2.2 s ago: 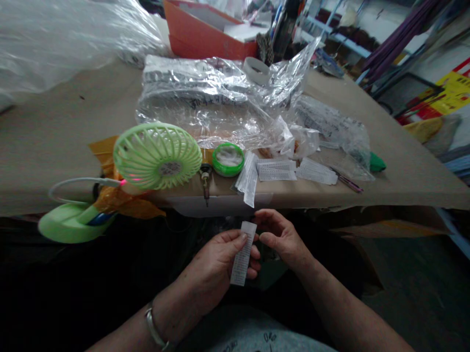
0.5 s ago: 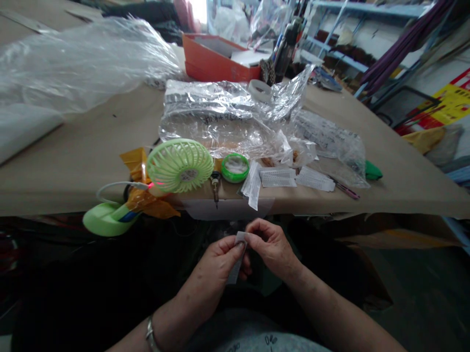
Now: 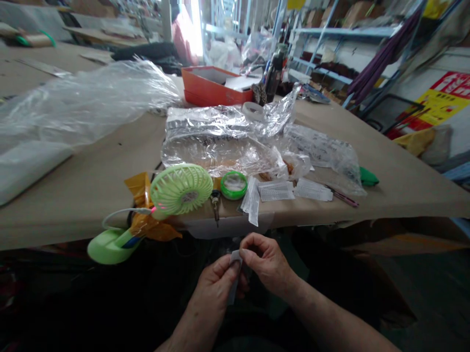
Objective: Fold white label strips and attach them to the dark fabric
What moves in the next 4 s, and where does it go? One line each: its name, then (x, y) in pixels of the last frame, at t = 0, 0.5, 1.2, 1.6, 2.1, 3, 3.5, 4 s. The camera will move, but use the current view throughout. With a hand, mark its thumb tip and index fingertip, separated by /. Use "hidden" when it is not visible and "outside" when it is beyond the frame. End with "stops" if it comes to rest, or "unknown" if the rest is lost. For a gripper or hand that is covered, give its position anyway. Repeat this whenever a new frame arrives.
white printed label strip: (234, 274) (222, 275) (215, 289) (214, 292) (212, 297) (217, 250) (217, 236) (217, 235)
left hand: (245, 259)/(247, 278) (234, 267)/(237, 267) (222, 277)/(223, 277) (222, 279)/(223, 283) (218, 281)/(221, 286) (216, 253)/(220, 257) (212, 238)/(218, 243) (213, 236)/(218, 239)
right hand: (239, 252)/(244, 257) (229, 257)/(232, 261) (221, 271)/(221, 275) (221, 272)/(221, 276) (220, 275)/(221, 280) (222, 247)/(222, 252) (223, 235)/(223, 240) (224, 232)/(222, 236)

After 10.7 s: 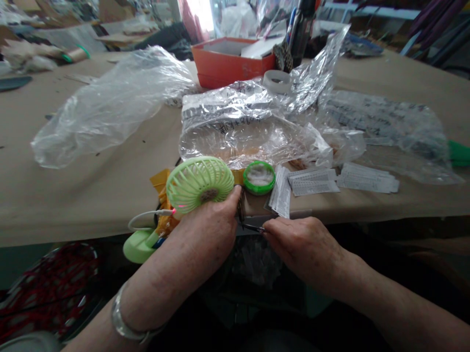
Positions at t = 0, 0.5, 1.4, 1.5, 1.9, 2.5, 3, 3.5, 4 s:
small pink-handled snips: (256, 228) (256, 225) (252, 230) (250, 230) (248, 230) (247, 230) (242, 232) (242, 231) (239, 232)
right hand: (270, 234)/(275, 244) (268, 232)/(266, 236) (259, 235)/(255, 243) (258, 236)/(254, 245) (253, 236)/(250, 241) (250, 236)/(242, 239) (242, 240)/(239, 250) (243, 239)/(235, 247) (235, 239)/(231, 245)

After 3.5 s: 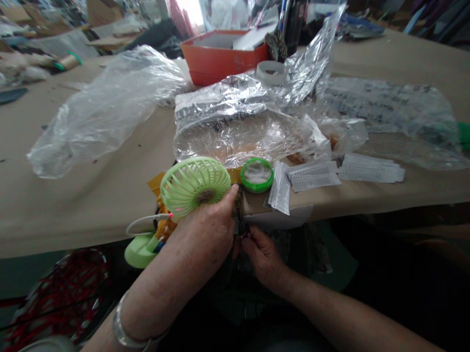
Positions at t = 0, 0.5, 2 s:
right hand: (243, 239)/(236, 247) (235, 239)/(231, 245) (232, 241)/(227, 248)

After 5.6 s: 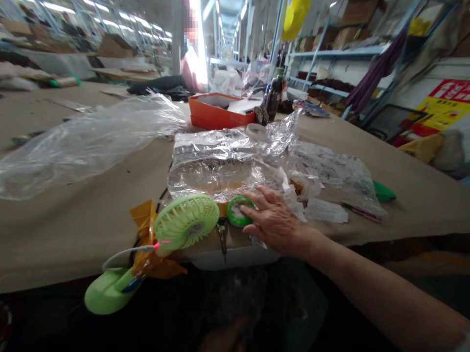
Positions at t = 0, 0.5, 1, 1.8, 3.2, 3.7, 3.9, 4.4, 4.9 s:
white printed label strip: hidden (261, 226) (267, 237) (272, 287) (276, 286) (271, 291) (269, 294) (264, 300) (260, 303)
white printed label strip: hidden hidden hidden hidden (327, 209) (333, 227) (317, 249) (272, 318) (266, 322)
right hand: (245, 227)/(239, 210) (268, 250)/(262, 236) (272, 246)/(266, 247) (285, 269)/(280, 238) (311, 245)/(313, 221) (335, 236)/(326, 232) (317, 259)/(308, 257) (271, 311)/(264, 315) (268, 319)/(260, 315)

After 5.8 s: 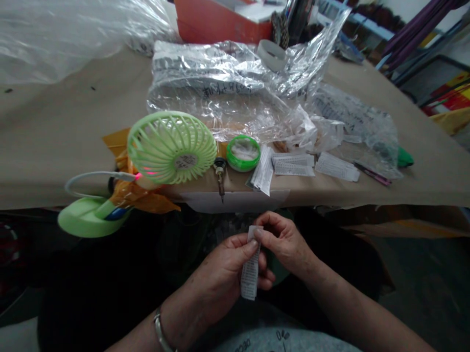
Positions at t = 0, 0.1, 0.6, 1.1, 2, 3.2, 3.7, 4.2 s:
white printed label strip: (251, 262) (249, 260) (245, 259) (235, 256) (220, 216) hidden hidden hidden
white printed label strip: hidden hidden hidden hidden hidden (263, 172) (272, 182) (261, 229)
left hand: (263, 239)/(267, 249) (261, 238)/(265, 246) (259, 239)/(263, 246) (245, 233)/(250, 250) (216, 212)/(222, 215) (227, 222)/(227, 214) (253, 217)/(256, 223) (274, 210)/(272, 214)
right hand: (256, 233)/(256, 233) (256, 236)/(252, 225) (253, 240)/(244, 224) (243, 225)/(246, 232) (227, 209)/(228, 216) (266, 200)/(263, 182) (277, 192)/(272, 194) (279, 215)/(276, 194)

